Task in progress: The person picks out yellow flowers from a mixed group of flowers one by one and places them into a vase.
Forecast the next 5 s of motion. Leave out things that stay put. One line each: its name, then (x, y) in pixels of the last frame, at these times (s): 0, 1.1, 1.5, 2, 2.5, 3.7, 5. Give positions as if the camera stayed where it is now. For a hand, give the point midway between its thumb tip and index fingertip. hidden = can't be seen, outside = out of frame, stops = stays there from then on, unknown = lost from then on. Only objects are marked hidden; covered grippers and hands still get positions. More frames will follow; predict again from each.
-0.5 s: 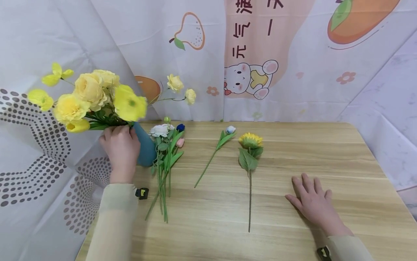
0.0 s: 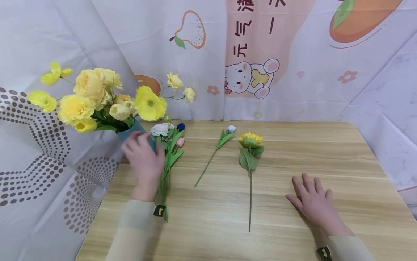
yellow sunflower: (251, 159) (251, 159) (250, 160) (241, 154) (232, 158) (220, 143) (148, 88)
left hand: (155, 138) (251, 179) (252, 185) (230, 174) (214, 170) (185, 141) (135, 116)

